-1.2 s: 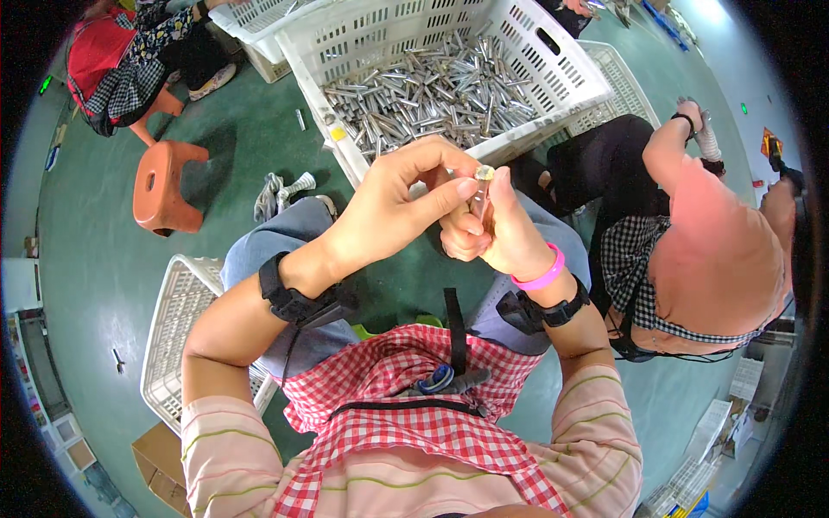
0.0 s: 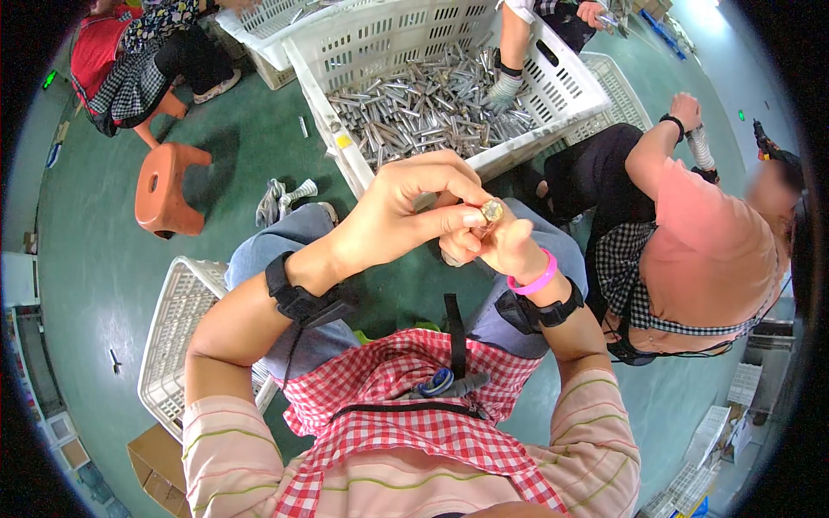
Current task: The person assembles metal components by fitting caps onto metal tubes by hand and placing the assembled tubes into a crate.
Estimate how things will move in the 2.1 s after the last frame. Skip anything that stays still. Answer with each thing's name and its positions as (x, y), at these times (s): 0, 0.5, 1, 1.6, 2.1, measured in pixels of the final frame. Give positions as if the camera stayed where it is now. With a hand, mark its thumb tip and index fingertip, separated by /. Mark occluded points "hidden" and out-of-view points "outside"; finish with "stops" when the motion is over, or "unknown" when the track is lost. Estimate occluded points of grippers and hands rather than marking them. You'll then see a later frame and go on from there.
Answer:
small metal tube with cap: (488, 216) (482, 199) (465, 217) (465, 218) (467, 226)
left hand: (473, 216)/(484, 200) (454, 279)/(495, 133) (499, 252)/(525, 191) (491, 234)/(516, 185) (492, 258)/(519, 189)
right hand: (520, 208)/(479, 243) (496, 167)/(475, 223) (449, 207)/(441, 190) (508, 203)/(445, 198) (473, 205)/(450, 222)

